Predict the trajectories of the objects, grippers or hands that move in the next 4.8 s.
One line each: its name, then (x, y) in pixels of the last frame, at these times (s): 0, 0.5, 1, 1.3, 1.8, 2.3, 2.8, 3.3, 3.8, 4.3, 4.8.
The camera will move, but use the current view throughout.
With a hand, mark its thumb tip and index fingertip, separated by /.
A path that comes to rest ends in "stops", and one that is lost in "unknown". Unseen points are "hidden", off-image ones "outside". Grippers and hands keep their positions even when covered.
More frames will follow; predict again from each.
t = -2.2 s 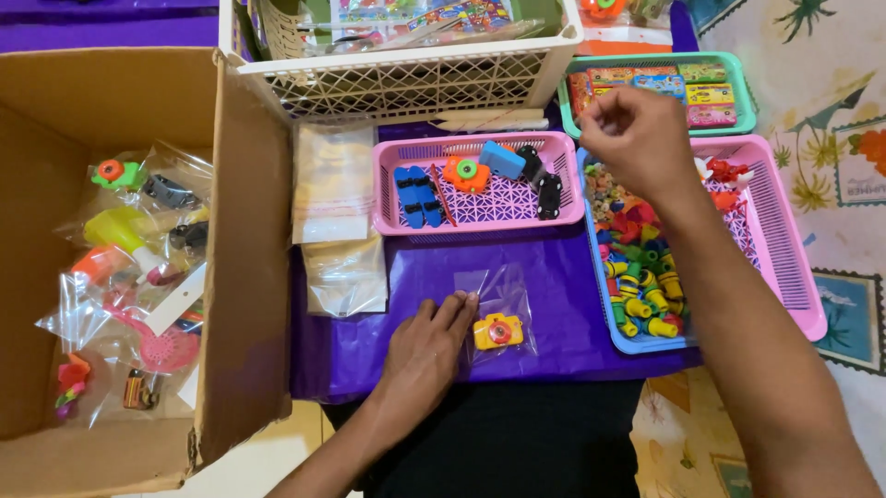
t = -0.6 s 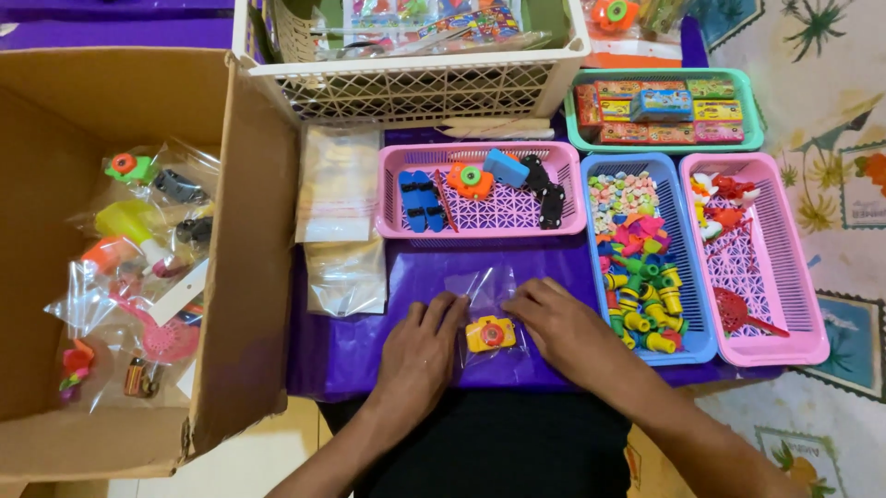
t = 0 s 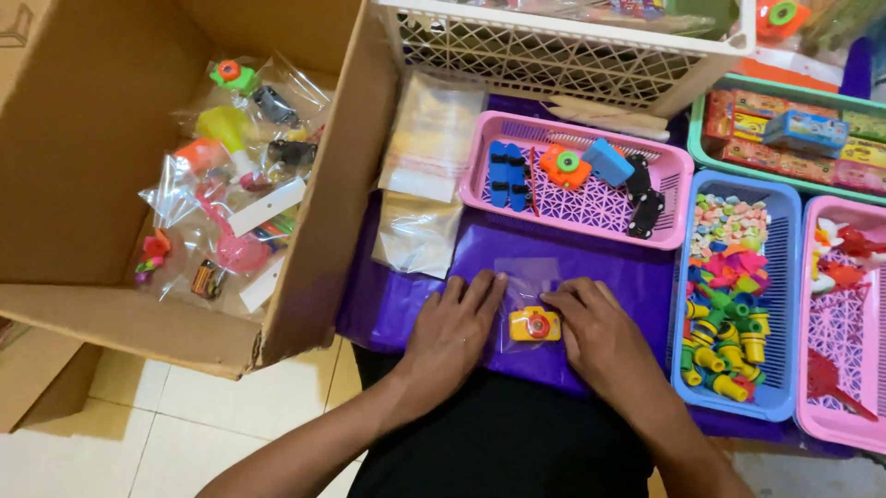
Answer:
yellow toy camera in clear plastic bag: (534, 321) (520, 324) (523, 323) (534, 323) (544, 325) (545, 341) stops
left hand: (475, 328)/(501, 275) (472, 325)/(505, 280) (492, 303)/(481, 259) (511, 298)/(502, 277) (516, 293)/(520, 298) (518, 306)/(508, 315) (526, 304)/(506, 314) (524, 303)/(504, 313) (527, 315)/(538, 313) (525, 318)/(536, 316) (531, 323)/(544, 322)
right hand: (561, 320)/(544, 294) (545, 307)/(536, 287) (555, 294)/(565, 270) (574, 297)/(580, 270) (591, 310)/(596, 290) (585, 321)/(596, 304) (585, 316)/(597, 302) (582, 319)/(598, 317) (584, 321)/(571, 315) (583, 323)/(566, 314) (568, 313)/(568, 313)

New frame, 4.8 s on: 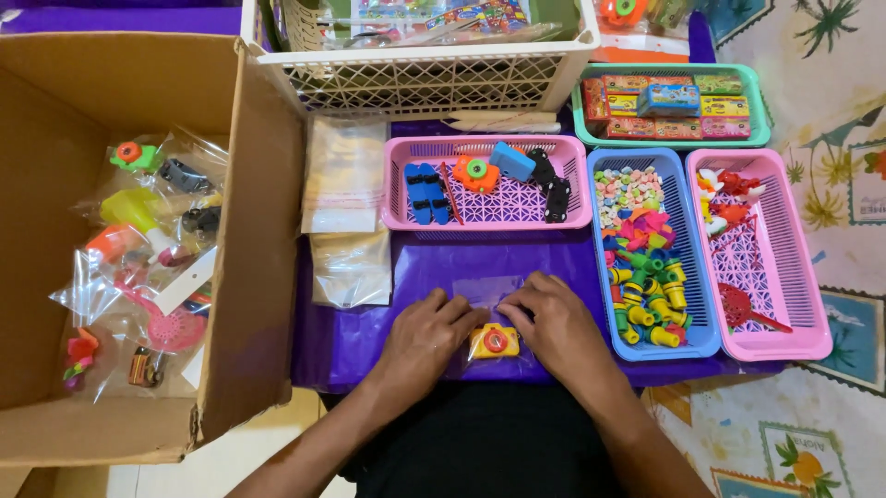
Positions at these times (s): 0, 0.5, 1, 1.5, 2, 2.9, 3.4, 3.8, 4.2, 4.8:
left hand: (471, 326)/(483, 322) (468, 331)/(488, 317) (468, 332)/(486, 316) (466, 336)/(487, 309) (466, 320)/(480, 308) (482, 307)/(468, 278) (476, 302)/(463, 282) (475, 300)/(464, 287) (469, 300)/(466, 295) (470, 296)/(465, 305)
right hand: (502, 307)/(503, 308) (502, 297)/(502, 289) (503, 297)/(502, 282) (500, 302)/(504, 288) (501, 304)/(496, 287) (506, 298)/(508, 290) (507, 297)/(508, 285) (509, 301)/(507, 287) (511, 297)/(509, 290) (523, 300)/(510, 298)

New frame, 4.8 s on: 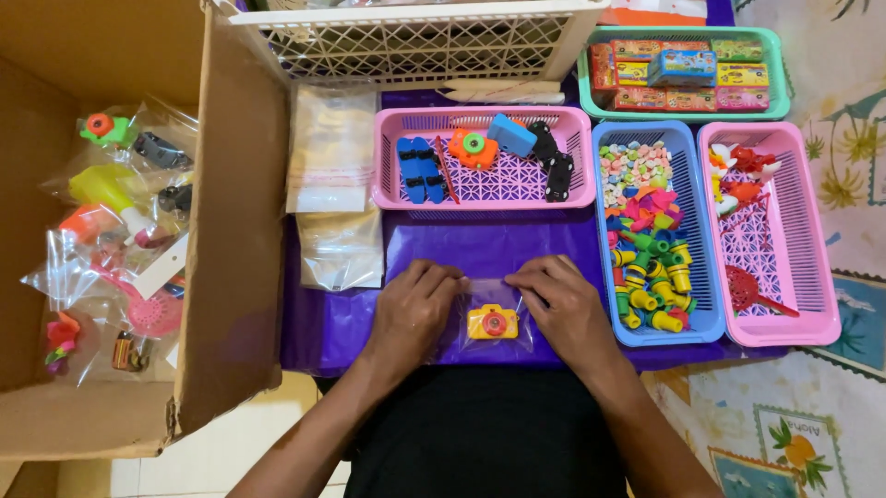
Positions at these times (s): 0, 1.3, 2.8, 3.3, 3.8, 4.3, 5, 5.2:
left hand: (467, 280)/(462, 290) (463, 292)/(462, 296) (439, 318)/(462, 291) (439, 320)/(474, 286) (439, 315)/(465, 292) (458, 322)/(479, 304) (444, 316)/(470, 300) (459, 325)/(485, 291)
right hand: (523, 285)/(509, 282) (521, 295)/(509, 288) (548, 311)/(517, 283) (537, 305)/(491, 291) (549, 305)/(512, 290) (541, 304)/(498, 300) (555, 297)/(517, 286) (537, 307)/(496, 289)

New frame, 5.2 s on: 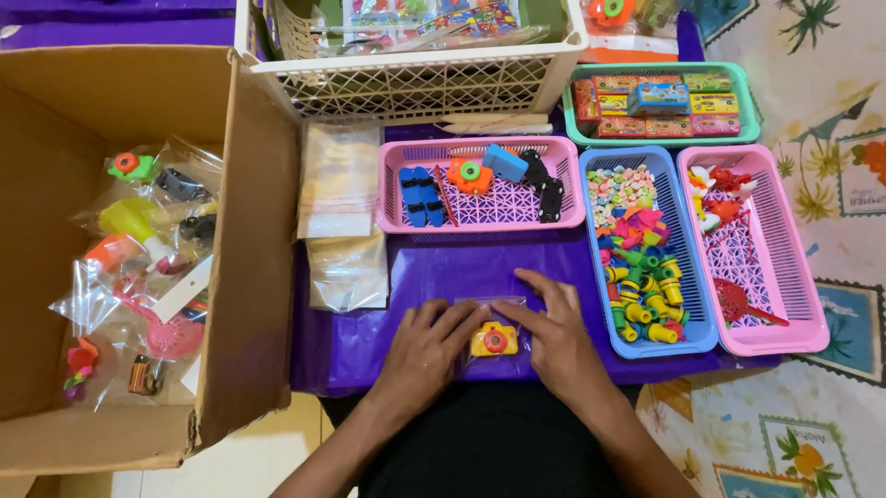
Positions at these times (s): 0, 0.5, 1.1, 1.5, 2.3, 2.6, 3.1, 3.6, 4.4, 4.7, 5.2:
yellow toy camera in clear plastic bag: (494, 338) (494, 336) (493, 336) (493, 336) (492, 340) (491, 340) (492, 346) (479, 337) (489, 337) (486, 343) (497, 357)
left hand: (461, 339)/(485, 305) (456, 335)/(485, 309) (465, 327)/(485, 319) (446, 325)/(472, 313) (464, 329)/(479, 310) (441, 323)/(457, 314) (483, 322)/(472, 295) (480, 314)/(476, 295) (473, 312)/(481, 310) (461, 316)/(475, 308) (474, 328)/(488, 328)
right hand: (535, 319)/(495, 302) (530, 314)/(493, 306) (535, 314)/(486, 318) (547, 311)/(506, 305) (529, 323)/(492, 309) (536, 309)/(513, 297) (500, 319)/(508, 311) (492, 317)/(492, 305) (501, 307)/(495, 316) (502, 308)/(486, 305) (511, 312)/(492, 311)

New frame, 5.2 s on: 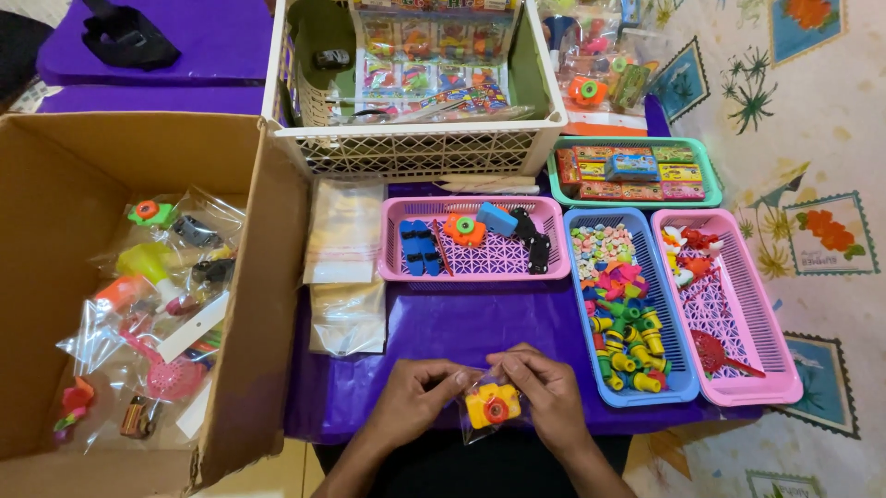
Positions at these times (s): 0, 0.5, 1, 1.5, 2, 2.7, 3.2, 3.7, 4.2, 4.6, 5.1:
yellow toy camera in clear plastic bag: (491, 404) (482, 393) (482, 391) (488, 384) (483, 365) (480, 364) (477, 363) (477, 360) stops
left hand: (470, 375)/(483, 376) (464, 363)/(473, 371) (474, 366)/(476, 363) (489, 395)/(482, 370) (481, 377)/(471, 360) (477, 372)/(477, 350) (477, 371)/(477, 346) stops

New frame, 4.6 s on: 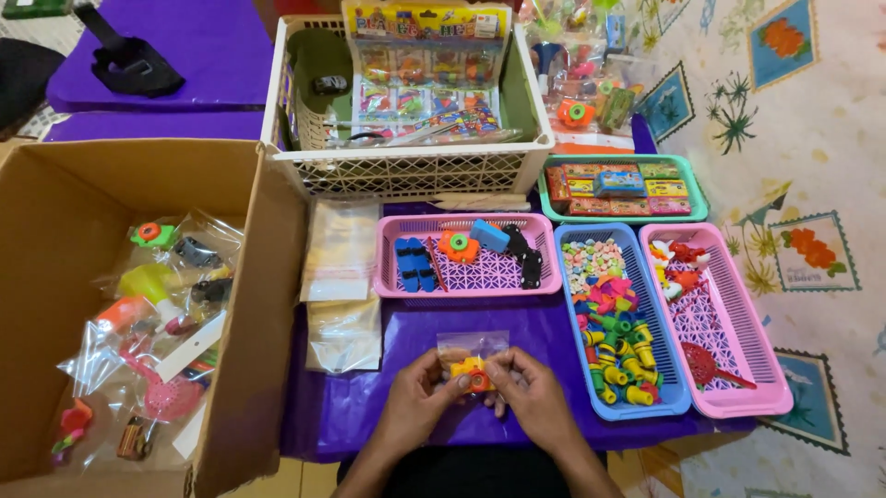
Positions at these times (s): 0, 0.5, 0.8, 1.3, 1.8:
yellow toy camera in clear plastic bag: (472, 371) (471, 369) (472, 370) (482, 357) (409, 285)
left hand: (469, 378)/(470, 357) (469, 378)/(470, 355) (470, 377)/(470, 354) (464, 372)/(464, 349) outside/(273, 439)
right hand: (486, 367)/(485, 375) (488, 367)/(485, 372) (488, 365)/(485, 370) (498, 358)/(491, 361) (430, 285)/(434, 280)

